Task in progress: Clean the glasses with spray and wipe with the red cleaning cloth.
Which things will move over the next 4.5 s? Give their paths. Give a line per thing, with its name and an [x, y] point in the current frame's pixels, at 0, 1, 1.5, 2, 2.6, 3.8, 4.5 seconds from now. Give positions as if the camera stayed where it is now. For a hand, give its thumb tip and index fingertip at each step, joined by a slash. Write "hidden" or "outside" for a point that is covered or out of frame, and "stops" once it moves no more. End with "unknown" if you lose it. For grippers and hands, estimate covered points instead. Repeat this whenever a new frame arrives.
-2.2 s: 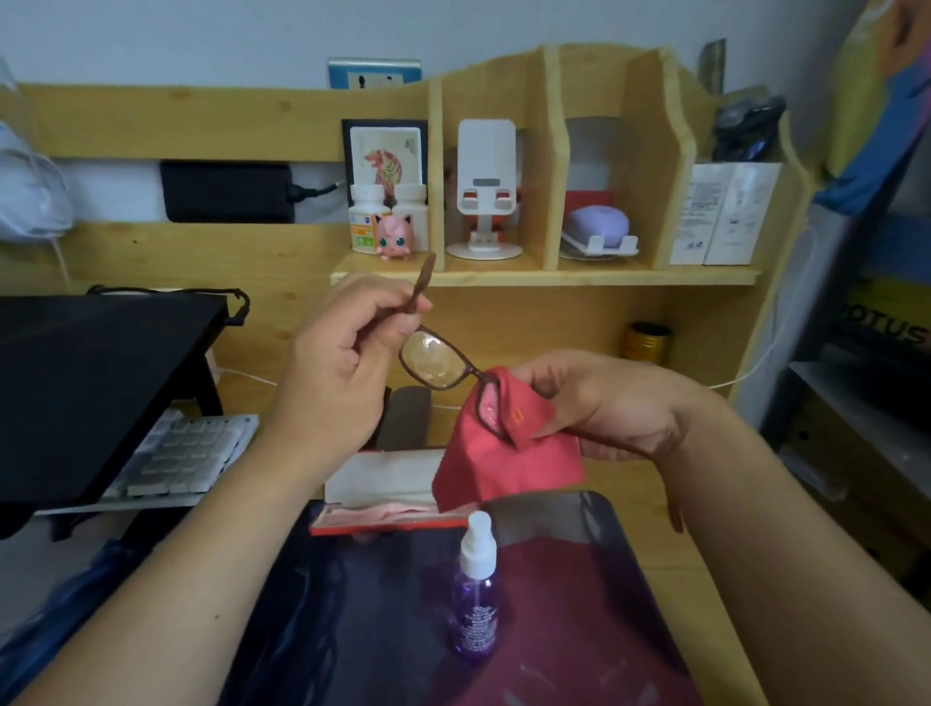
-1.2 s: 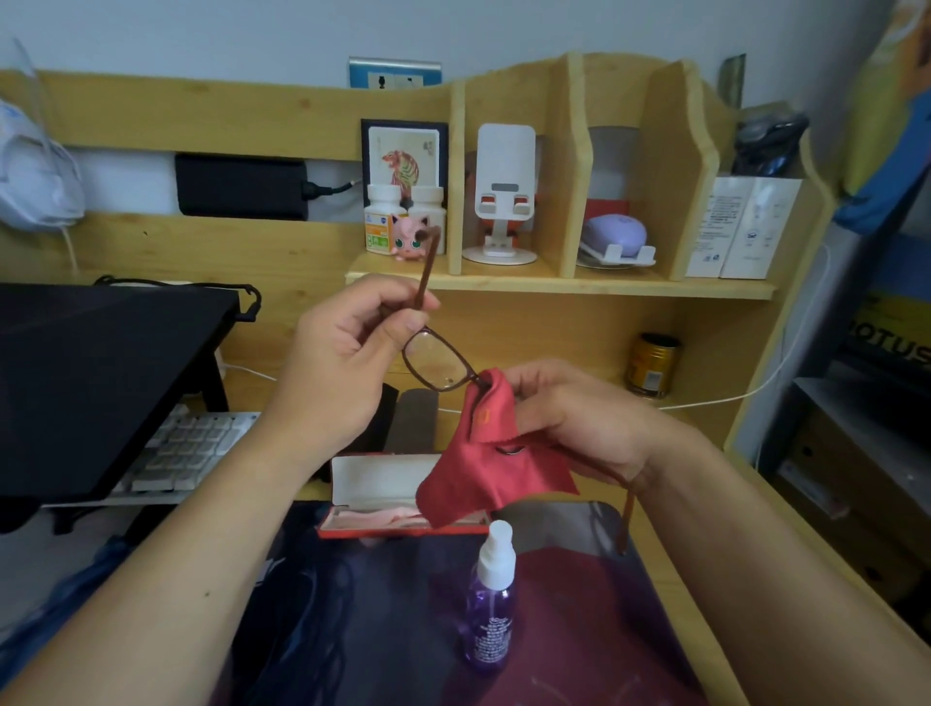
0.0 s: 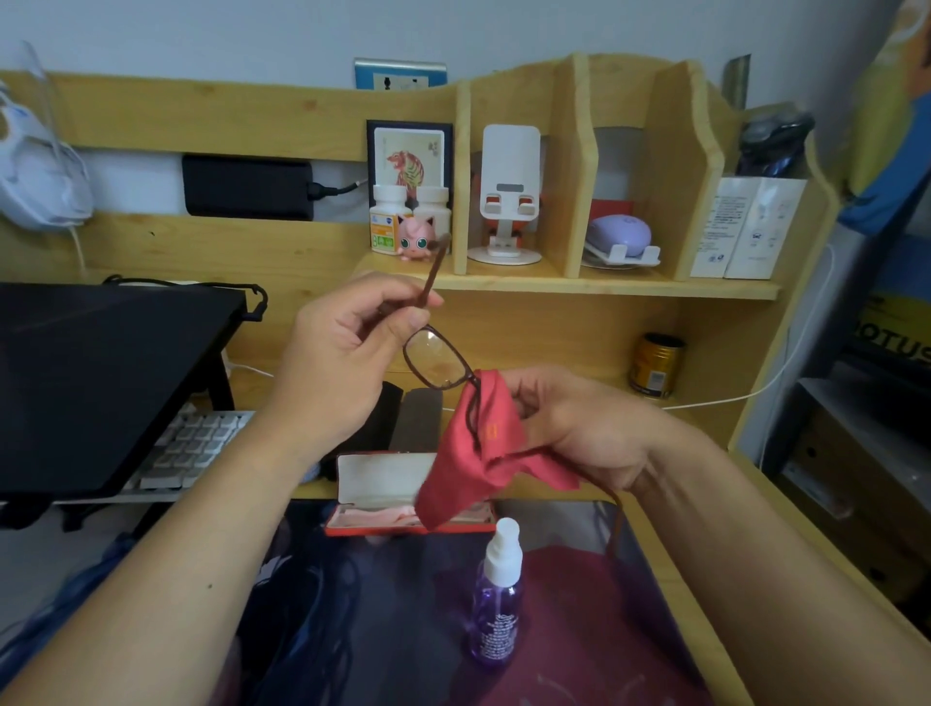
brown-framed eyeglasses: [473, 377] [484, 386] [479, 398] [478, 375] [474, 386] [525, 439] [524, 477]
red cleaning cloth: [477, 451] [496, 461] [509, 475] [490, 443] [547, 377] [469, 432] [486, 462]
left hand: [420, 311]/[442, 293] [422, 329]/[441, 318] [426, 325]/[451, 305] [419, 321]/[440, 305] [418, 323]/[441, 303] [476, 363]/[497, 351] [498, 383]/[519, 368]
right hand: [482, 456]/[465, 435] [477, 435]/[475, 435] [510, 481]/[488, 461] [479, 421]/[462, 414] [533, 356]/[524, 348] [460, 416]/[444, 399] [486, 468]/[446, 415]

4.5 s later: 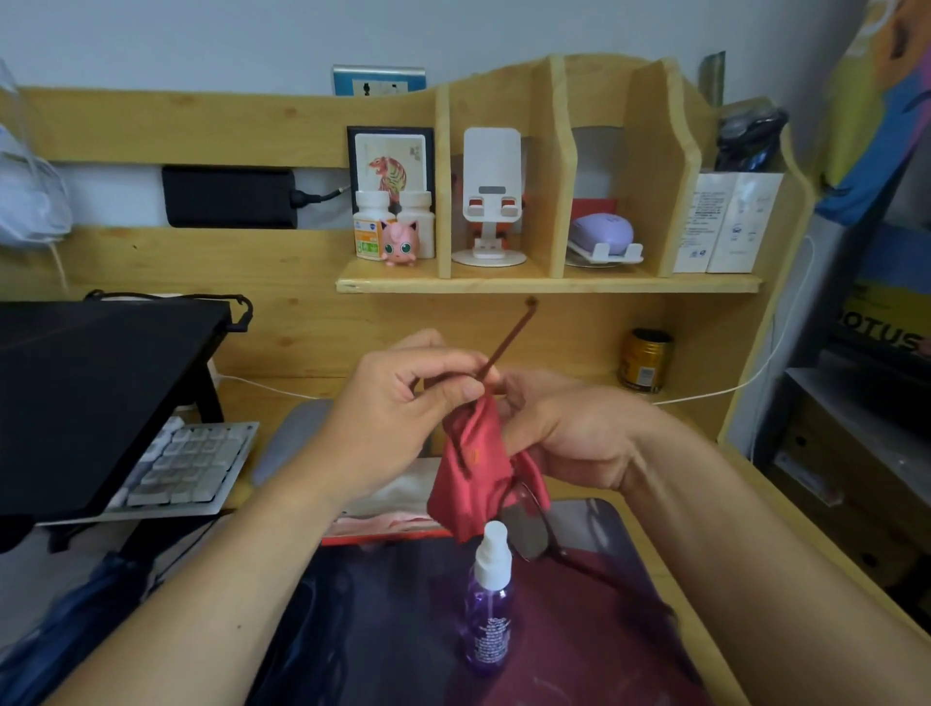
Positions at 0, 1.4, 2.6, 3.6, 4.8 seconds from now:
brown-framed eyeglasses: [512, 479] [490, 467] [503, 458] [509, 451] [475, 417]
red cleaning cloth: [474, 466] [474, 466] [458, 430] [462, 432] [565, 445]
left hand: [484, 386]/[503, 371] [463, 362]/[483, 345] [465, 366]/[477, 353] [469, 367]/[481, 353] [429, 347]/[448, 327]
right hand: [475, 472]/[433, 420] [477, 453]/[445, 444] [454, 422]/[452, 388] [461, 424]/[447, 380] [529, 347]/[552, 419]

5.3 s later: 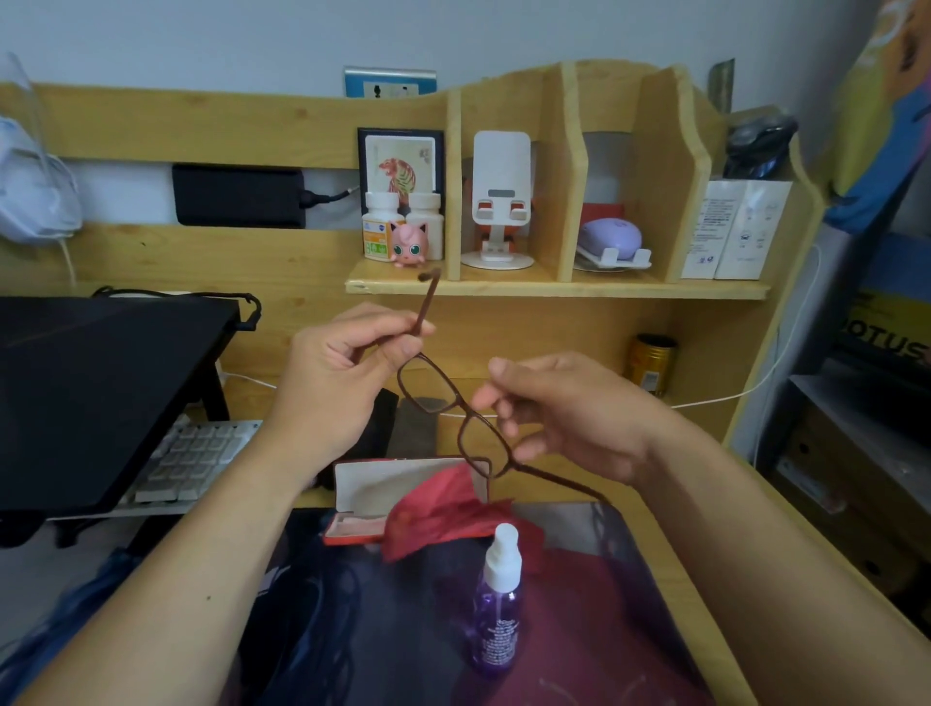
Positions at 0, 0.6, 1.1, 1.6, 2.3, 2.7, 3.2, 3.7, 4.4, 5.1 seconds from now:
brown-framed eyeglasses: [465, 406] [453, 393] [456, 392] [459, 392] [462, 382] [467, 398] [460, 394] [472, 394] [474, 413] [523, 473]
red cleaning cloth: [448, 512] [448, 512] [556, 421] [477, 479] [456, 454] [465, 476] [494, 475] [497, 472] [507, 484] [486, 472]
left hand: [417, 342]/[433, 319] [399, 331]/[413, 308] [402, 331]/[413, 309] [407, 332]/[422, 312] [409, 322]/[430, 302] [416, 328]/[434, 309] [405, 325]/[416, 306] [411, 329]/[427, 307] [423, 345]/[443, 320] [483, 381]/[493, 369]
right hand: [493, 356]/[474, 402] [514, 513]/[501, 507] [574, 364]/[569, 381] [508, 422]/[480, 412] [480, 409]/[445, 427] [487, 452]/[456, 440] [464, 430]/[464, 447] [469, 435]/[475, 434] [467, 441]/[471, 455] [460, 451]/[457, 441]

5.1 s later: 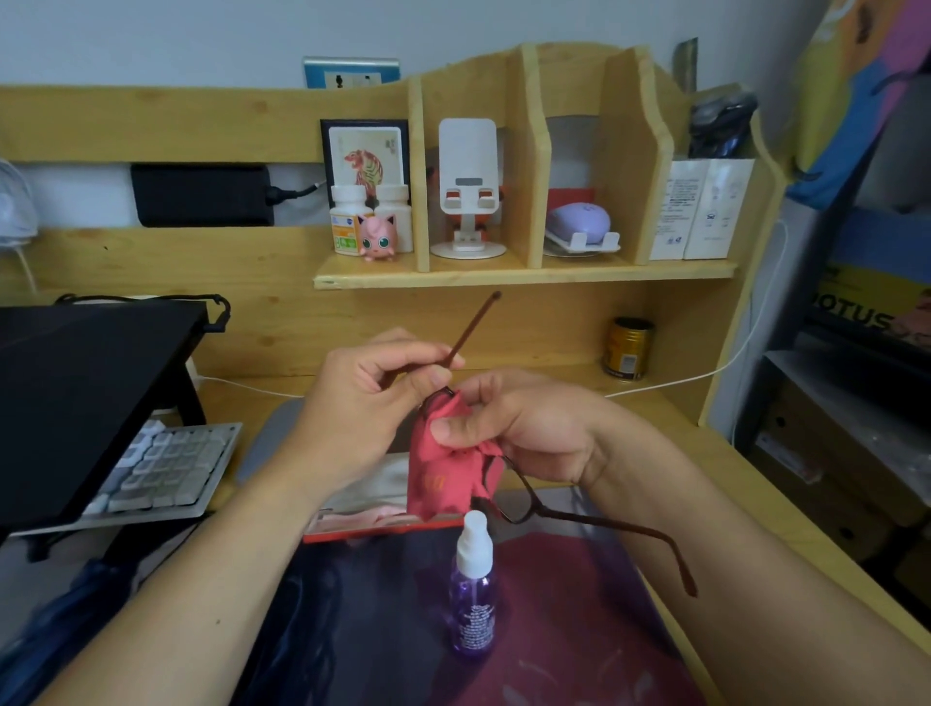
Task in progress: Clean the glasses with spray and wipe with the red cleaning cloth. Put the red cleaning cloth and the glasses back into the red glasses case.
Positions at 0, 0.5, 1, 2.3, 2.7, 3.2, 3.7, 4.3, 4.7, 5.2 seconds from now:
brown-framed eyeglasses: [493, 460] [454, 410] [379, 478] [448, 486] [460, 484] [563, 455] [526, 511] [583, 603] stops
red cleaning cloth: [449, 460] [506, 400] [533, 518] [533, 518] [533, 518] [533, 518] [533, 518] [533, 518] [533, 518] [543, 464]
left hand: [450, 370]/[460, 358] [383, 368]/[394, 352] [295, 442]/[294, 426] [367, 485]/[381, 436] [381, 478]/[418, 463] [506, 436]/[528, 431] [464, 512]/[481, 500] [403, 513]/[435, 500] [382, 490]/[418, 481] [393, 491]/[426, 482]
right hand: [431, 441]/[427, 432] [494, 396]/[494, 387] [568, 486]/[524, 453] [515, 466]/[509, 461] [518, 458]/[509, 471] [578, 472]/[575, 455] [574, 523]/[573, 520] [573, 528]/[557, 510] [547, 453]/[539, 441] [551, 416]/[545, 421]

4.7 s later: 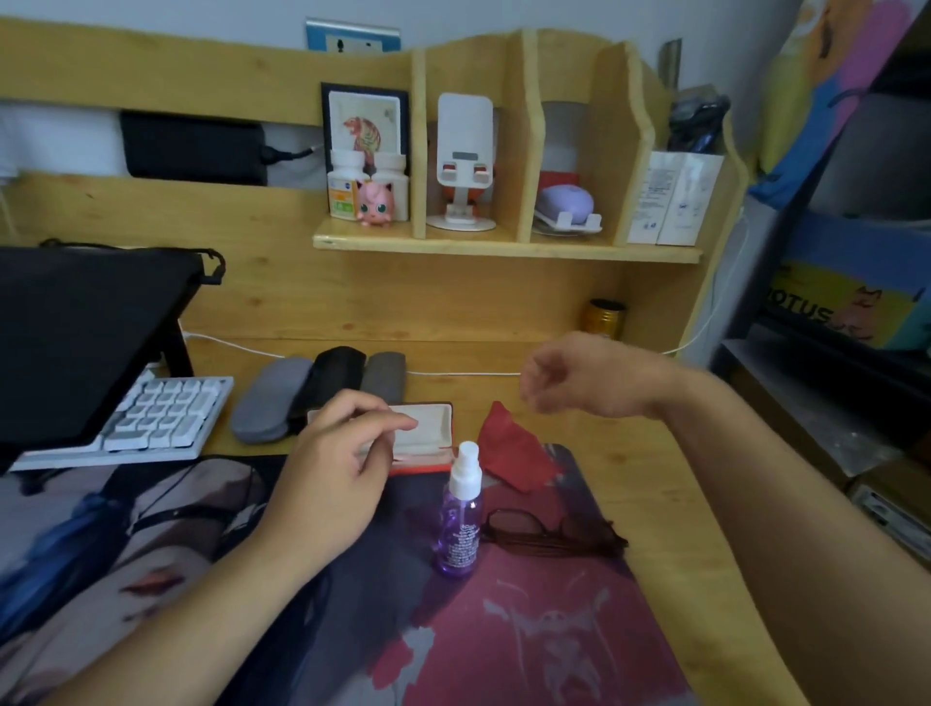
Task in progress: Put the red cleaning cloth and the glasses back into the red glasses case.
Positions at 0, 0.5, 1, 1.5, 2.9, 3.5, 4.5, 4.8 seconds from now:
red cleaning cloth: [514, 450] [525, 411] [533, 387] [457, 361] [424, 344] [438, 340] [421, 350] [388, 388]
left hand: [376, 434]/[410, 426] [386, 436]/[418, 427] [529, 374]/[527, 338] [424, 332]/[434, 326] [384, 291]/[415, 286] [375, 312]/[402, 320] [369, 349]/[376, 313] [331, 375]/[345, 340]
right hand: [527, 407]/[521, 397] [532, 376]/[526, 380] [478, 301]/[471, 285] [504, 322]/[490, 333] [495, 333]/[489, 325] [495, 315]/[503, 310] [471, 357]/[476, 291] [457, 391]/[450, 380]

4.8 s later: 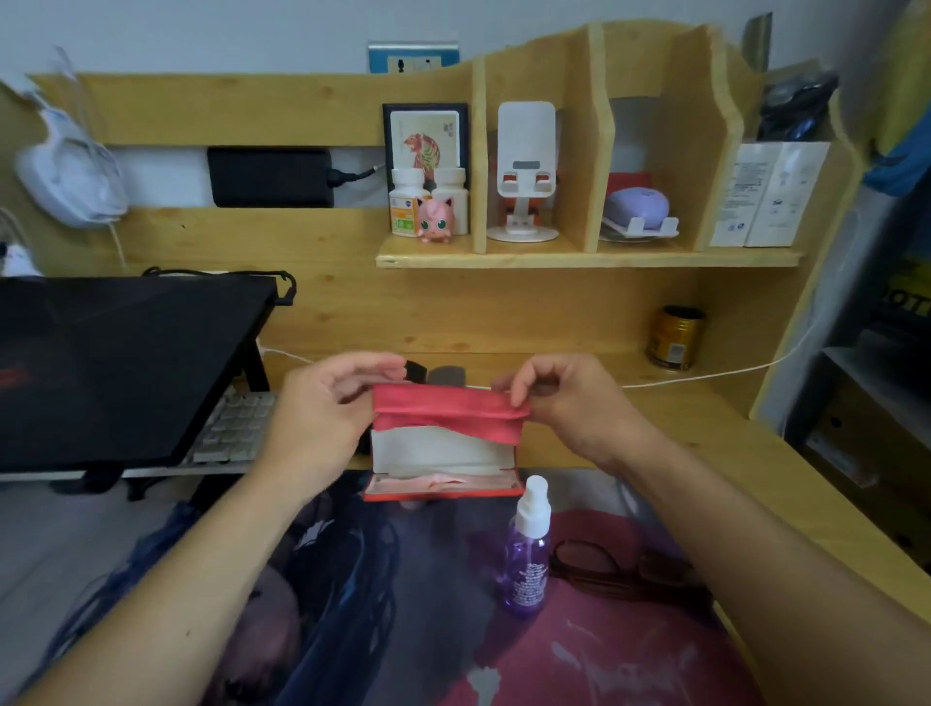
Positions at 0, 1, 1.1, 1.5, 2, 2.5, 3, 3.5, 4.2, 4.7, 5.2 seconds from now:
brown-framed eyeglasses: [628, 574] [628, 574] [628, 574] [628, 574] [615, 565] [600, 529] [561, 399] [438, 389] [421, 400] [410, 417] [391, 405]
red cleaning cloth: [449, 410] [450, 478] [453, 479] [465, 471] stops
left hand: [394, 397]/[407, 363] [406, 462]/[403, 483] [417, 464]/[391, 484] [462, 498]/[446, 491] [448, 503]/[449, 478] [436, 499]/[438, 480] [449, 479]/[445, 422] [397, 432]/[367, 396] [411, 524]/[398, 372] [402, 451]/[380, 429] [394, 413]/[402, 440]
right hand: [521, 413]/[514, 403] [513, 470]/[494, 480] [515, 478]/[499, 483] [571, 452]/[569, 463] [693, 605]/[698, 583] [676, 524]/[677, 519] [634, 397]/[618, 398] [479, 370]/[480, 368] [466, 365]/[455, 372] [432, 383]/[427, 385] [383, 395]/[401, 418]

